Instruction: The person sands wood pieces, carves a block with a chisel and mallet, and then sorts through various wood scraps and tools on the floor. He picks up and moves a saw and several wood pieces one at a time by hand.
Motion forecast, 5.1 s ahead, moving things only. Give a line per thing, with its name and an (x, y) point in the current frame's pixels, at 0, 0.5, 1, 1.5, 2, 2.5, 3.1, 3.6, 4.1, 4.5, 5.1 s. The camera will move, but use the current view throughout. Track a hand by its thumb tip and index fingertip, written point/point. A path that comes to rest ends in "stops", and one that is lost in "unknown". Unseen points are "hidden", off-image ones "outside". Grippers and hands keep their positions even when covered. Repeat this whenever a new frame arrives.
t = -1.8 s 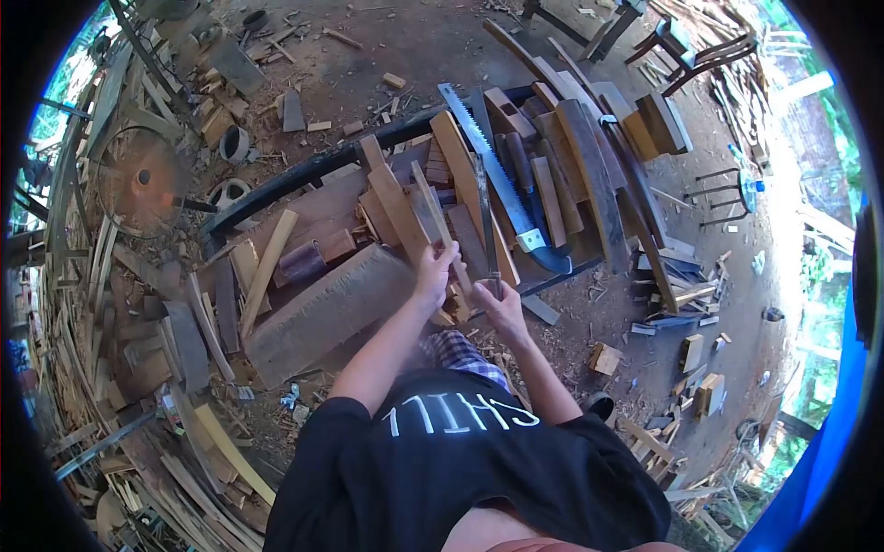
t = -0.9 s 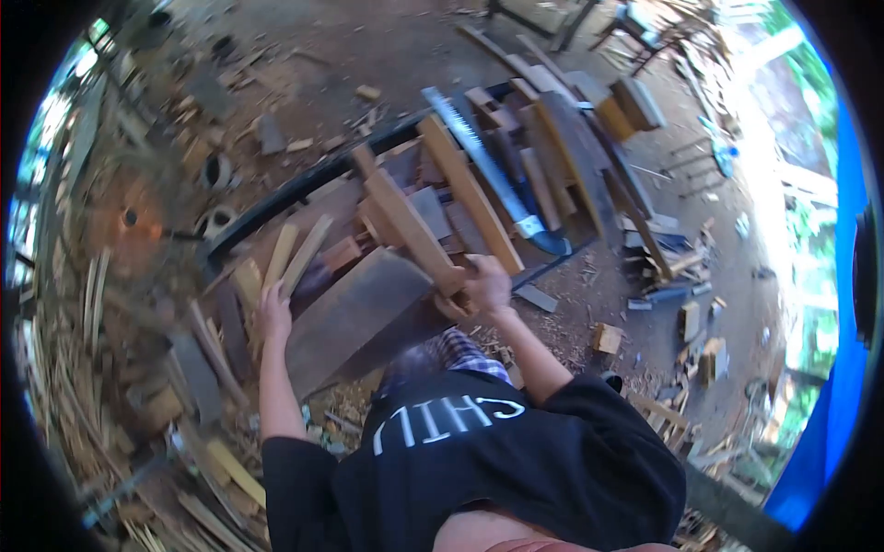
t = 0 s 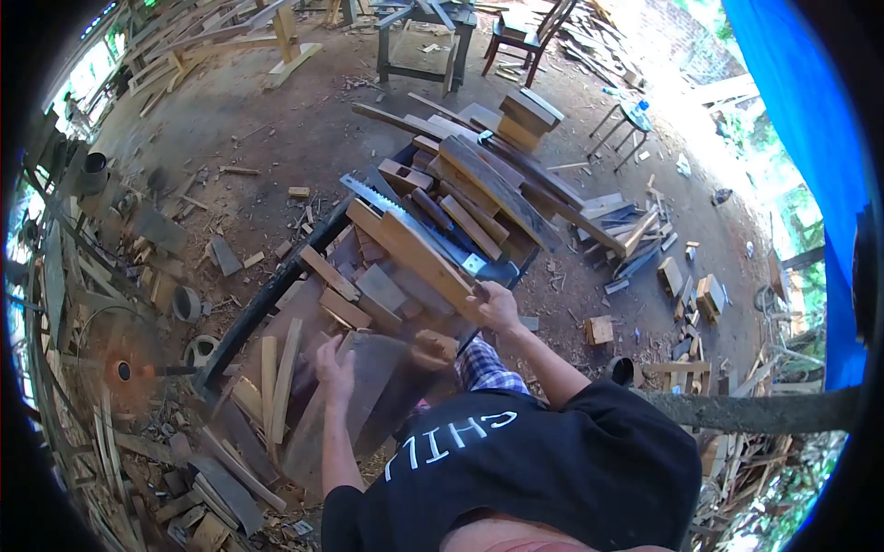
thin dark metal ruler: (445, 265) (510, 178) (545, 156) (516, 151) (523, 170) (535, 151) (565, 126) (532, 141) (495, 149) (465, 200) (424, 263)
tapered brown wood plank: (431, 265) (443, 225) stops
long curved wood slat: (508, 168) (508, 168) (508, 168) (508, 168) (508, 165) (522, 167) (526, 151) (391, 208) (318, 288) (272, 303) (337, 400)
left hand: (350, 354)/(338, 338) (477, 277)/(468, 261) (492, 272)/(482, 259) (485, 292)/(475, 280) (480, 297)/(468, 287) (484, 294)/(474, 282) (527, 221)/(518, 214) (434, 169)/(430, 167) (314, 206)/(301, 236) (316, 336)/(280, 344) (352, 454)/(327, 451)
right hand: (470, 299)/(478, 294) (534, 201)/(533, 199) (569, 175)/(568, 176) (543, 172)/(542, 164) (557, 199)/(560, 193) (566, 179)/(569, 174) (593, 178)/(599, 178) (546, 178)/(540, 183) (520, 204)/(518, 211) (501, 251)/(503, 257) (466, 310)/(470, 313)

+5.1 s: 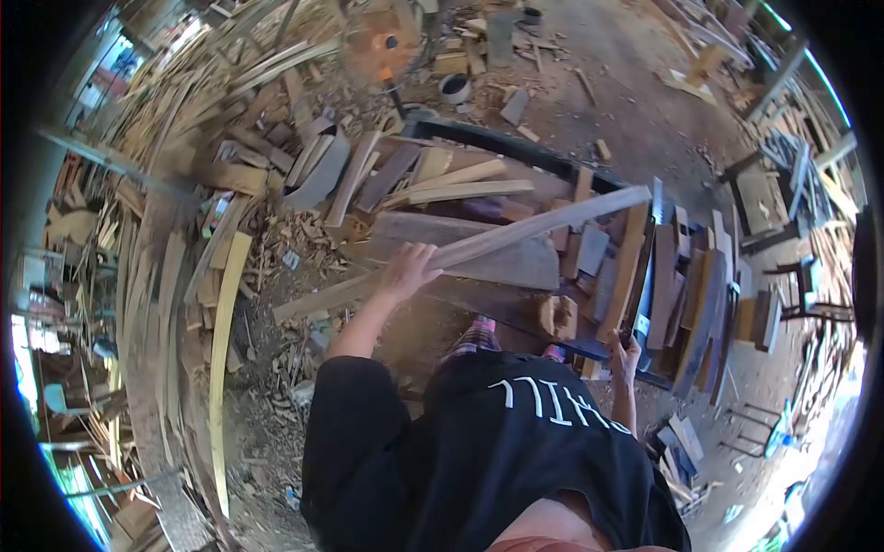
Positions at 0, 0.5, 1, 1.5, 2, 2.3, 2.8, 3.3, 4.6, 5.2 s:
thin dark metal ruler: (639, 276) (542, 244) (572, 253) (610, 253) (618, 203) (610, 224) (604, 242) (601, 247) (588, 233) (550, 218)
long curved wood slat: (463, 250) (457, 258) (474, 270) (474, 270) (500, 262) (483, 283) (483, 299) (469, 299) (456, 285) (450, 278)
flat pinkish wood board: (352, 178) (352, 178) (352, 178) (368, 156) (488, 216) (478, 232) (475, 243) stops
left hand: (439, 272)/(433, 246) (412, 252)/(407, 232) (356, 196)/(336, 193) (357, 192)/(339, 183) (454, 237)/(450, 209) (439, 250)/(439, 221) (440, 254)/(442, 229) (456, 274)/(464, 250) (512, 275)/(528, 253) (384, 268)/(388, 240)
right hand: (613, 331)/(610, 336) (549, 302)/(550, 308) (568, 310)/(570, 316) (587, 289)/(585, 296) (586, 220)/(586, 230) (577, 250)/(578, 261) (564, 268)/(567, 277) (564, 267)/(566, 276) (560, 284)/(565, 278) (548, 267)/(561, 255)

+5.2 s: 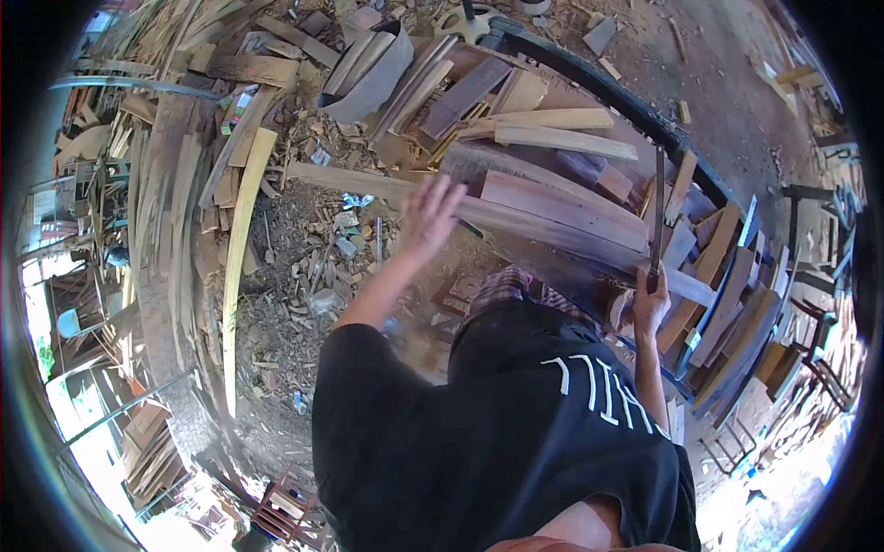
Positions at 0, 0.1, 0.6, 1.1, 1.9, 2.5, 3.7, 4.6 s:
thin dark metal ruler: (659, 214) (655, 212) (637, 216) (694, 242) (715, 235) (731, 245) (738, 248) (604, 166)
long curved wood slat: (511, 221) (511, 219) (514, 223) (546, 249) (611, 253) (625, 248) (610, 242) (615, 242)
left hand: (452, 218)/(464, 189) (409, 202)/(424, 177) (369, 195)/(381, 174) (454, 236)/(452, 224) (520, 243)/(529, 235) (571, 225)/(572, 192) (566, 255)/(565, 194) (559, 251)/(578, 223)
right hand: (642, 270)/(657, 259) (640, 272)/(658, 258) (652, 283)/(660, 261) (708, 307)/(714, 299) (680, 286)/(681, 286) (684, 276)/(689, 273) (690, 267)/(698, 262) (616, 237)/(626, 217)

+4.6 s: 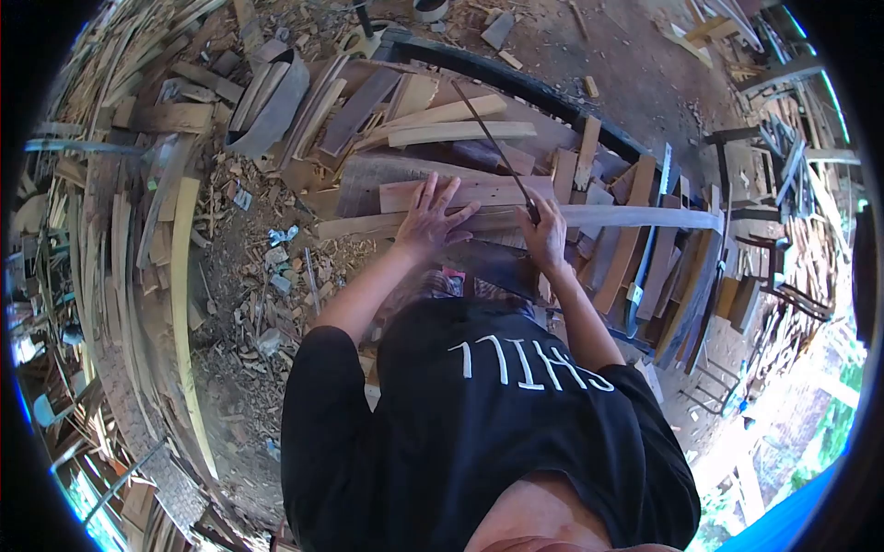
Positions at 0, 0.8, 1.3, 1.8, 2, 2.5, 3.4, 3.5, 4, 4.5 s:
thin dark metal ruler: (495, 145) (473, 154) (475, 154) (486, 145) (487, 144) (502, 137) (507, 136) stops
long curved wood slat: (525, 217) (506, 218) (509, 213) (533, 216) (522, 216) (494, 214) stops
flat pinkish wood board: (467, 193) (463, 191) (460, 188) (471, 198) (462, 189) (292, 97) (236, 116) (235, 116) (256, 122) (251, 121)
left hand: (468, 236)/(480, 205) (407, 258)/(402, 222) (431, 210)/(417, 176) (435, 215)/(416, 186) (429, 208)/(410, 195) (309, 145)/(308, 140) (264, 126)/(261, 131) (262, 127)/(260, 130) (289, 149)/(278, 151) (291, 154)/(293, 157)
right hand: (521, 210)/(527, 188) (505, 206)/(509, 180) (506, 206)/(509, 180) (508, 213)/(533, 170) (507, 214)/(532, 173) (501, 210)/(522, 181) (499, 206)/(517, 186) (499, 209)/(518, 190) stops

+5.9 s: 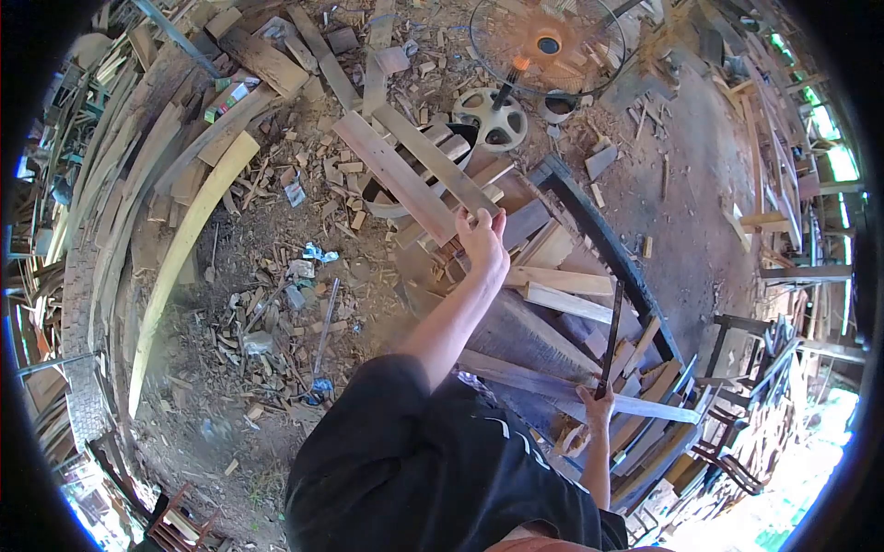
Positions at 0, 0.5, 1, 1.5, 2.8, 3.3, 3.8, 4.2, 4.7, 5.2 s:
long curved wood slat: (580, 395) (581, 393) (579, 393) (577, 392) (571, 392) (582, 393) (584, 393) (583, 393) (589, 395) (610, 401)
thin tan wood slat: (486, 175) (486, 175) (486, 175) (486, 175) (532, 224) (474, 160) (454, 161) stops
left hand: (482, 209)/(469, 206) (481, 213)/(479, 208) (473, 217)/(470, 216) (459, 255)/(456, 251) (519, 286)/(513, 270) (519, 218)/(495, 201) (502, 214)/(489, 217) (496, 211)/(489, 211) (484, 207)/(483, 207) (542, 375)/(550, 352)

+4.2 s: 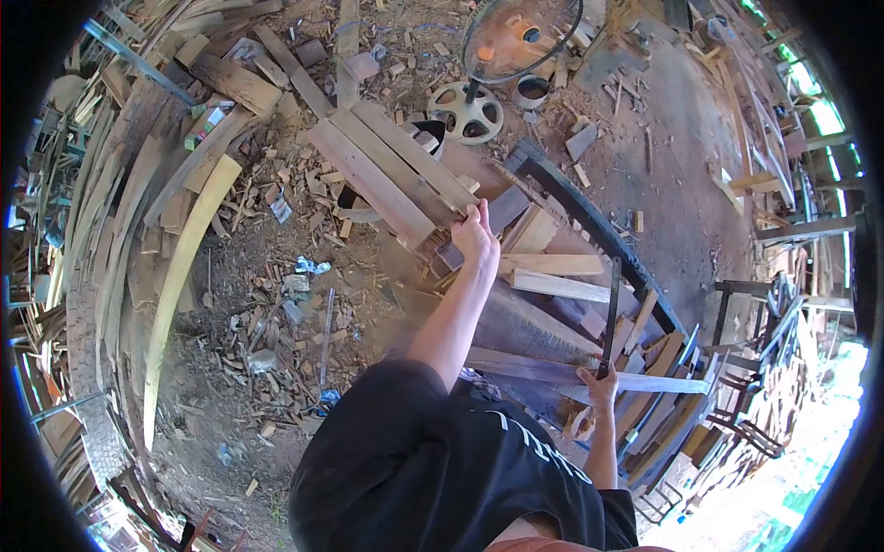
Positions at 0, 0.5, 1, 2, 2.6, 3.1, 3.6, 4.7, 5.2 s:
thin dark metal ruler: (612, 315) (610, 314) (610, 317) (616, 363) (715, 382) (694, 436) (677, 470) (654, 493) (543, 544)
long curved wood slat: (583, 375) (589, 377) (607, 380) (640, 388) (732, 393) (736, 455) (696, 463) (669, 472) (669, 472)
left hand: (471, 202)/(464, 203) (458, 200)/(459, 200) (537, 361)/(542, 337) (529, 384)/(552, 360) (640, 411)/(658, 394) (668, 432)/(682, 424) (602, 409)/(611, 402) (622, 454)/(627, 448) (605, 503)/(602, 501)
right hand: (578, 371)/(595, 358) (582, 368)/(595, 357) (582, 370)/(601, 355) (573, 392)/(570, 392) (664, 399)/(662, 396) (717, 471)/(720, 471) (652, 508)/(657, 506) (636, 508)/(639, 509) (547, 546)/(537, 544)

